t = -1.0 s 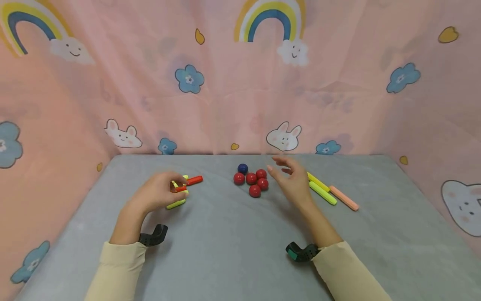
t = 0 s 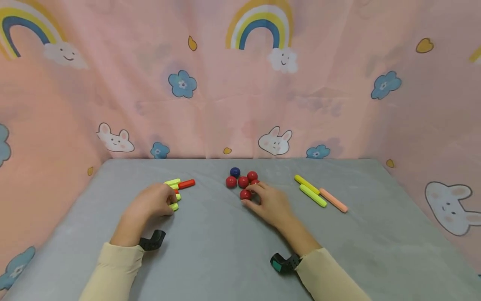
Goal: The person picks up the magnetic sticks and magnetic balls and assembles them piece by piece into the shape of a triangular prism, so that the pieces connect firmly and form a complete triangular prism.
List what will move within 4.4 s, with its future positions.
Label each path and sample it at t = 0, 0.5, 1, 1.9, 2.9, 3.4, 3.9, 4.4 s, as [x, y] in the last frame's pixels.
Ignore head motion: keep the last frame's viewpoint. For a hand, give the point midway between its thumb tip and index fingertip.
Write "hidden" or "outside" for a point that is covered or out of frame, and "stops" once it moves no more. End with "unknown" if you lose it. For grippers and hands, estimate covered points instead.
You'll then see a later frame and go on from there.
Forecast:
red magnetic ball: [245, 195] [247, 192] [249, 187] [244, 196] [246, 193] [249, 202] [257, 197] [257, 203]
short neon yellow magnetic stick: [177, 197] [211, 191] [229, 203] [232, 204] [235, 203] [235, 206] [241, 197] [245, 200]
left hand: [180, 208] [222, 192] [239, 202] [241, 203] [243, 205] [241, 205] [225, 196] [169, 204]
right hand: [250, 196] [251, 191] [254, 186] [248, 195] [249, 191] [245, 205] [251, 196] [253, 192]

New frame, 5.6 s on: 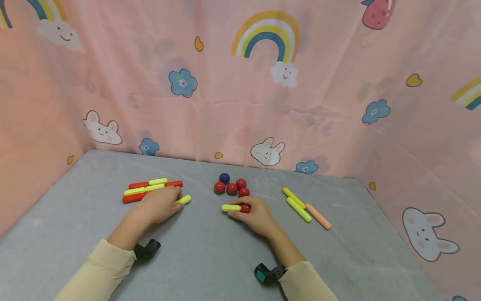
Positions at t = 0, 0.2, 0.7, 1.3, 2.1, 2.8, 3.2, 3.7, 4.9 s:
red magnetic ball: [245, 208] [245, 208] [251, 203] [253, 204] [255, 201] [251, 212] [248, 219] [252, 216] [251, 208]
red magnetic ball: [219, 187] [219, 187] [219, 187] [223, 188] [228, 187] [230, 187] [235, 190] [244, 184] [256, 177]
short neon yellow magnetic stick: [231, 208] [231, 207] [236, 200] [238, 200] [242, 197] [241, 197] [241, 204] [249, 199] [254, 192]
short neon yellow magnetic stick: [183, 201] [187, 202] [179, 195] [177, 197] [177, 197] [177, 197] [177, 197] hidden [237, 209]
left hand: [189, 205] [194, 206] [188, 192] [234, 186] [244, 188] [245, 190] [249, 184] [222, 173] [249, 207]
right hand: [235, 209] [236, 208] [242, 201] [244, 201] [245, 198] [246, 198] [246, 193] [255, 186] [265, 181]

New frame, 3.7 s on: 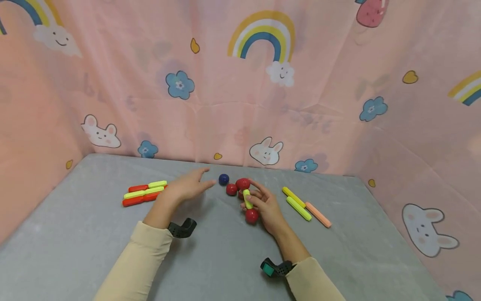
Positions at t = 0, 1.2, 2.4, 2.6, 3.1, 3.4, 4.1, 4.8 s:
red magnetic ball: [252, 217] [251, 208] [252, 207] [251, 208] [241, 206] [239, 208] [240, 213] [240, 213]
red magnetic ball: [243, 184] [255, 178] [263, 178] [260, 179] [259, 182] [259, 184] [260, 188] [259, 188]
short neon yellow magnetic stick: [248, 199] [253, 193] [258, 192] [256, 193] [251, 192] [249, 194] [251, 199] [251, 199]
short neon yellow magnetic stick: hidden [236, 210] [248, 194] [247, 193] [241, 191] [240, 191] [238, 197] [238, 197]
left hand: [220, 174] [248, 207] [257, 190] [255, 190] [251, 185] [250, 186] [250, 190] [234, 190]
right hand: [254, 186] [264, 181] [269, 182] [266, 182] [259, 185] stops

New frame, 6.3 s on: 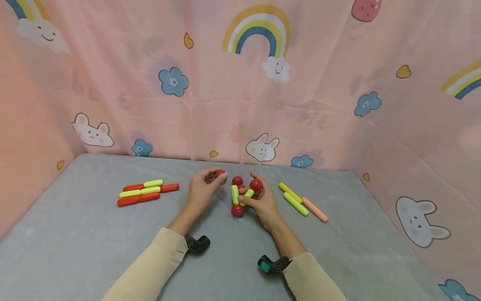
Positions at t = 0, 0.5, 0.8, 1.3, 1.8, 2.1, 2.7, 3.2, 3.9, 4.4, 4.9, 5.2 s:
red magnetic ball: [220, 175] [231, 179] [231, 181] [228, 182] [229, 182] [227, 183] [230, 183] [230, 184] [229, 186] stops
short red magnetic stick: [170, 187] [170, 187] [170, 187] [170, 187] [170, 187] [170, 187] [170, 187] [170, 187] [170, 187] [173, 182] [175, 177] [176, 176]
left hand: [232, 172] [243, 177] [245, 179] [240, 180] [241, 180] [237, 181] [242, 183] [239, 180] [189, 180] [184, 184] [187, 178] [189, 176]

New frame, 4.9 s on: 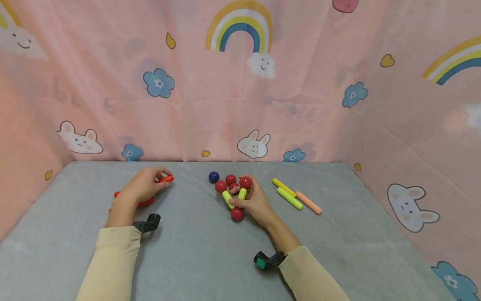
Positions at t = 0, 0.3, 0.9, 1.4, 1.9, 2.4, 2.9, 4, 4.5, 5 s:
red magnetic ball: [238, 214] [237, 214] [237, 214] [237, 214] [237, 214] [239, 214] [238, 217] [239, 222] [236, 224] [231, 224]
red magnetic ball: [245, 182] [245, 182] [245, 182] [246, 182] [244, 182] [243, 182] [238, 184] [242, 188] [241, 189] [242, 194]
short neon yellow magnetic stick: [242, 196] [242, 195] [242, 196] [242, 195] [241, 195] [241, 195] [238, 199] [240, 205] [238, 206] [236, 209]
short neon yellow magnetic stick: [228, 200] [228, 199] [228, 199] [228, 200] [228, 200] [224, 207] [224, 210] [226, 212] [223, 212] [221, 212]
short red magnetic stick: [167, 179] [168, 178] [175, 177] [176, 170] [220, 177] [228, 189] [227, 191] [223, 196] [228, 195] [226, 198]
left hand: [179, 180] [181, 178] [188, 175] [188, 169] [233, 179] [240, 189] [239, 191] [236, 199] stops

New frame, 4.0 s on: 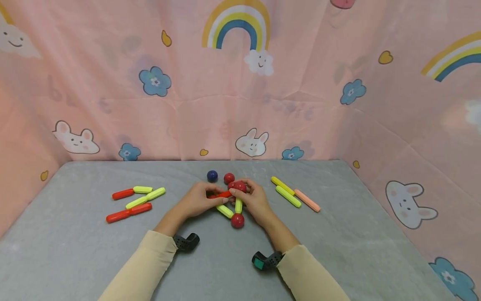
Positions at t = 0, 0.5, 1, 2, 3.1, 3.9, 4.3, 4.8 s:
red magnetic ball: [238, 221] [235, 223] [230, 223] stops
short neon yellow magnetic stick: [156, 193] [156, 193] [156, 193] [156, 193] [192, 173] [193, 170] [188, 181] [188, 171]
short neon yellow magnetic stick: [136, 202] [136, 202] [136, 202] hidden [185, 190] hidden hidden hidden

